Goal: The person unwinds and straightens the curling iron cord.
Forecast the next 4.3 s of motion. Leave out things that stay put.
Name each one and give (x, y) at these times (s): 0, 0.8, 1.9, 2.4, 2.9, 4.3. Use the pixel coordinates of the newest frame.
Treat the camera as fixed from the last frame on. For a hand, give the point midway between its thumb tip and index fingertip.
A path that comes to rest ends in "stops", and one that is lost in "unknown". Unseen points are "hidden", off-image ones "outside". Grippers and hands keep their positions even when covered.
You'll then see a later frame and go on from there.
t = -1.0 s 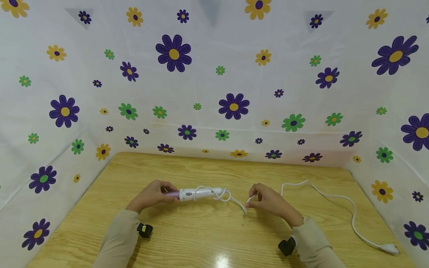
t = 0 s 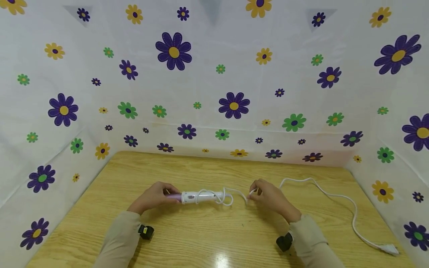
white power cord with plug: (283, 182) (289, 184) (275, 187) (266, 183) (255, 196) (256, 187)
right hand: (250, 193) (259, 189) (268, 202) (264, 191) (246, 180) (227, 196)

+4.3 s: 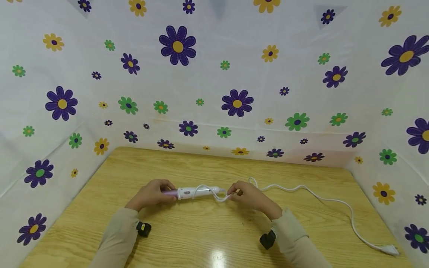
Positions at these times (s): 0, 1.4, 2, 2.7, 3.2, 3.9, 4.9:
white and pink curling iron with cord: (191, 192) (197, 200) (191, 187) (190, 180) (189, 183) (187, 194) (156, 186)
white power cord with plug: (258, 186) (272, 189) (249, 211) (251, 210) (252, 210) (248, 192) (273, 187)
left hand: (178, 193) (184, 198) (179, 188) (176, 184) (175, 186) (174, 194) (146, 188)
right hand: (228, 194) (235, 185) (243, 194) (244, 194) (244, 190) (247, 181) (274, 178)

